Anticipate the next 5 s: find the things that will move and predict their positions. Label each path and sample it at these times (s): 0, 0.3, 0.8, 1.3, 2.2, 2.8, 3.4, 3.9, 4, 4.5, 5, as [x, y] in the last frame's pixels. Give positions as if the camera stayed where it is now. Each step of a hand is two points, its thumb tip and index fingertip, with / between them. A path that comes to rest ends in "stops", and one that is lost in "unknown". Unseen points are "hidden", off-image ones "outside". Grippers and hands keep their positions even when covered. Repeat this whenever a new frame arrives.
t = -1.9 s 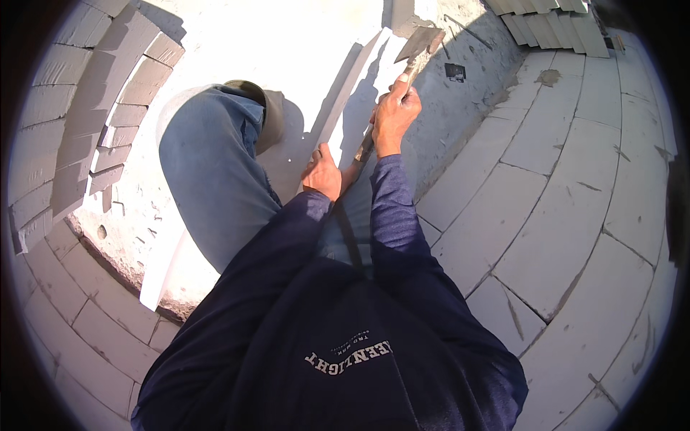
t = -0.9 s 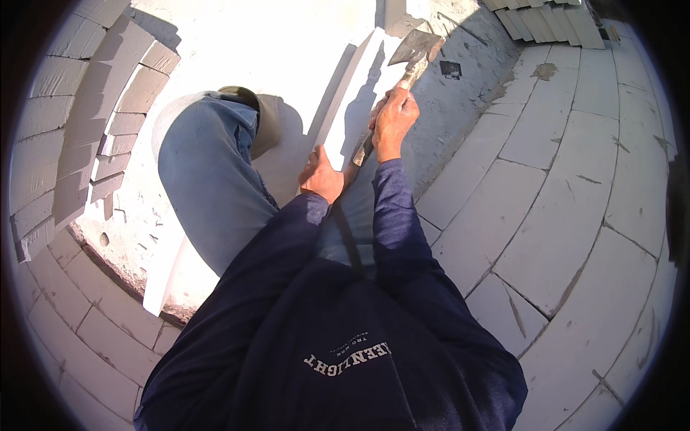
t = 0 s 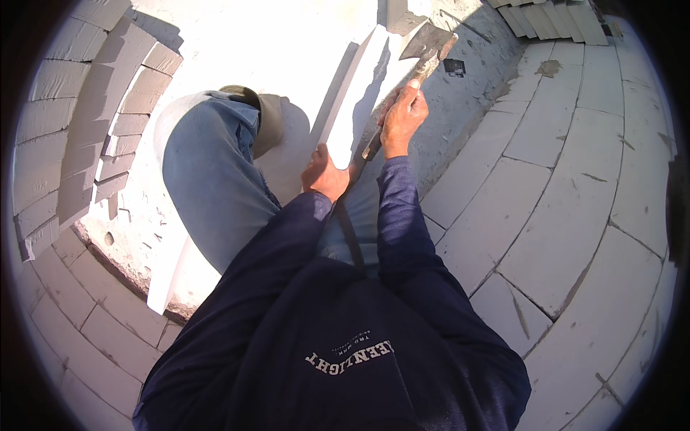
hatchet with wooden handle: [417, 78] [398, 80] [408, 76] [404, 72] [396, 71] [406, 70] [382, 84] [382, 82] [385, 79] [399, 87] [400, 85]
left hand: [349, 164]/[326, 151] [351, 164]/[327, 150] [353, 162]/[325, 147] [355, 163]/[327, 149] [340, 158]/[326, 153] [328, 158]/[326, 154] [333, 160]/[328, 155] [335, 160]/[327, 152] [335, 160]/[327, 151] [346, 160]/[328, 151] [348, 161]/[328, 151]
right hand: [415, 82]/[397, 97] [398, 83]/[387, 100] [406, 79]/[393, 97] [404, 71]/[390, 89] [393, 71]/[381, 89] [400, 72]/[386, 90] [383, 83]/[372, 103] [379, 81]/[370, 99] [380, 80]/[369, 99] [401, 86]/[384, 102] [402, 85]/[385, 102]

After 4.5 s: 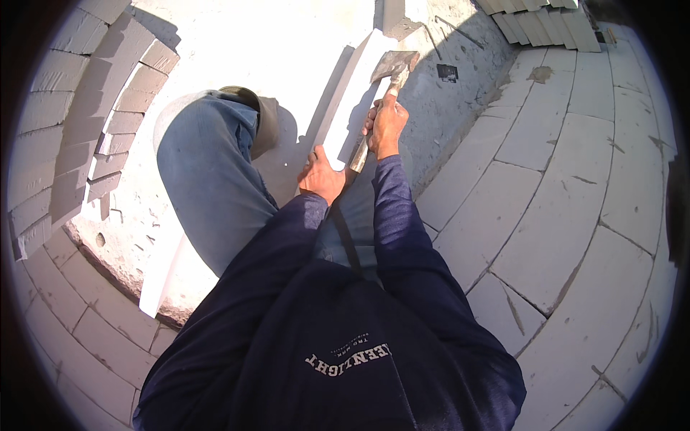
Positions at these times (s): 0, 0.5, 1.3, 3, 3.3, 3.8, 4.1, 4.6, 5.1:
hatchet with wooden handle: [394, 92] [394, 89] [386, 92] [413, 72] [404, 72] [404, 81] [390, 90] [387, 85] [397, 87]
right hand: [396, 90]/[379, 106] [396, 89]/[379, 106] [386, 95]/[377, 110] [411, 71]/[395, 87] [407, 68]/[393, 86] [400, 86]/[387, 104] [386, 96]/[380, 113] [385, 85]/[375, 106] [400, 87]/[382, 103]

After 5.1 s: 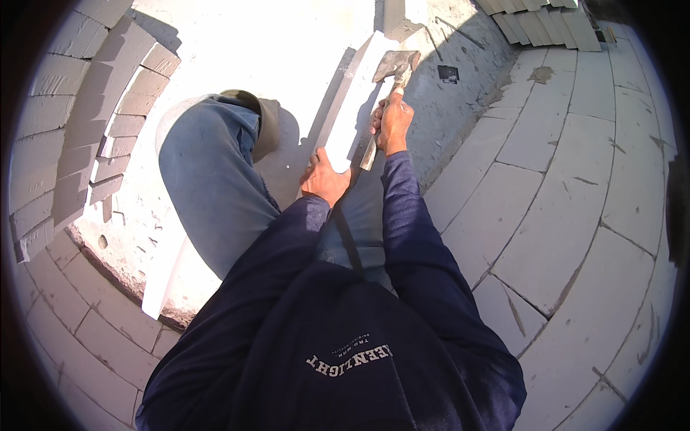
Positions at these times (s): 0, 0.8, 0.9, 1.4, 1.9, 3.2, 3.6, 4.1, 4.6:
hatchet with wooden handle: [398, 89] [384, 93] [386, 91] [384, 88] [382, 83] [400, 96] [399, 114] [393, 146] [391, 135]
long white concrete block: [354, 101] [349, 100] [352, 100] [350, 100] [349, 99] [354, 98] [355, 108] [350, 123] [354, 133]
left hand: [348, 166]/[323, 155] [344, 170]/[322, 153] [345, 169]/[322, 152] [332, 166]/[323, 153] [333, 164]/[323, 155] [346, 165]/[322, 152] [343, 165]/[317, 152] [344, 152]/[309, 132] [366, 48]/[343, 25]
right hand: [400, 89]/[382, 105] [385, 95]/[373, 110] [385, 93]/[376, 110] [380, 91]/[373, 110] [379, 88]/[368, 107] [401, 93]/[384, 106] [384, 113]/[381, 129] [377, 146]/[378, 158] [376, 140]/[376, 152]

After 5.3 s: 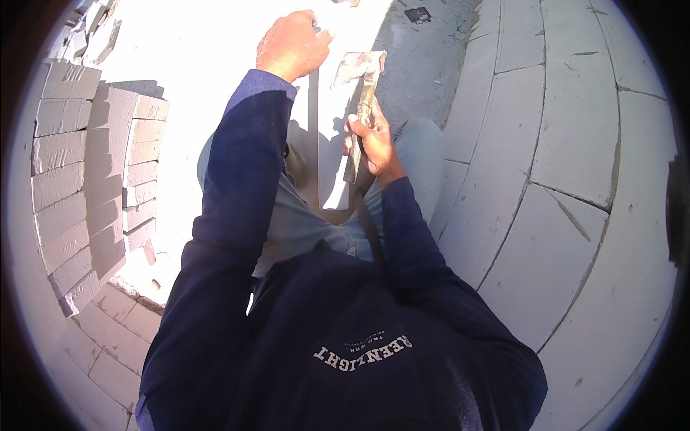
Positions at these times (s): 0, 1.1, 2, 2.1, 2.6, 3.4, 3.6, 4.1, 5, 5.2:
hatchet with wooden handle: [364, 106] [333, 100] [291, 45] [312, 59] [320, 49] [326, 39] [326, 58] [326, 58] [335, 58] [331, 40]
left hand: [327, 33]/[309, 22] [332, 119]/[333, 143] [286, 51]/[291, 78] [305, 70]/[310, 95] [323, 72]/[329, 90] [320, 54]/[330, 83] [323, 65]/[328, 94] [318, 62]/[325, 91] [333, 61]/[334, 91] [338, 72]/[332, 96]
right hand: [352, 117]/[364, 93] [340, 121]/[348, 105] [330, 137]/[347, 123] [330, 137]/[348, 122] [328, 138]/[343, 129] stops

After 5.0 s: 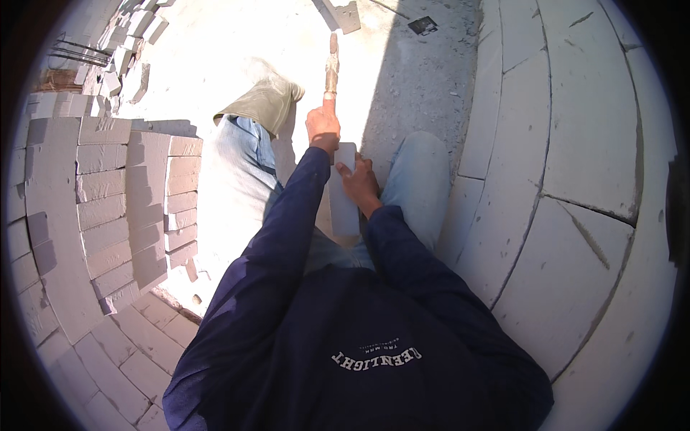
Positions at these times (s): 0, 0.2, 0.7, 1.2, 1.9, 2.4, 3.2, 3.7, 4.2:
hatchet with wooden handle: [330, 88] [319, 73] [315, 80] [328, 94] [324, 75] [323, 83] [314, 90] [326, 97] [318, 95]
left hand: [328, 92]/[336, 120] [330, 103]/[332, 126] [311, 94]/[327, 124] [324, 97]/[334, 123] [320, 91]/[340, 120] [319, 92]/[337, 122] [320, 120]/[329, 142] [321, 103]/[336, 132] [309, 99]/[324, 130]

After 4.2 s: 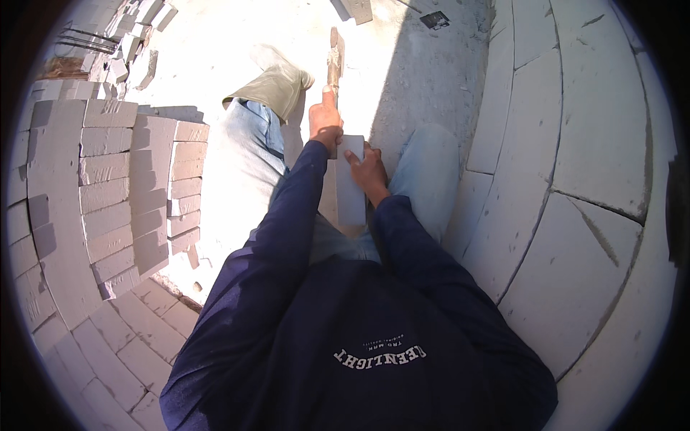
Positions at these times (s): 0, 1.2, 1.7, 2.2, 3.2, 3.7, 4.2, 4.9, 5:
hatchet with wooden handle: [332, 82] [326, 82] [333, 81] [338, 73] [326, 54] [332, 66] [336, 77] [336, 79] [335, 87]
left hand: [323, 85]/[336, 117] [321, 87]/[335, 118] [327, 84]/[337, 114] [334, 74]/[343, 105] [329, 67]/[343, 97] [331, 70]/[342, 98] [333, 71]/[340, 102] [334, 74]/[347, 100] [329, 85]/[346, 110]

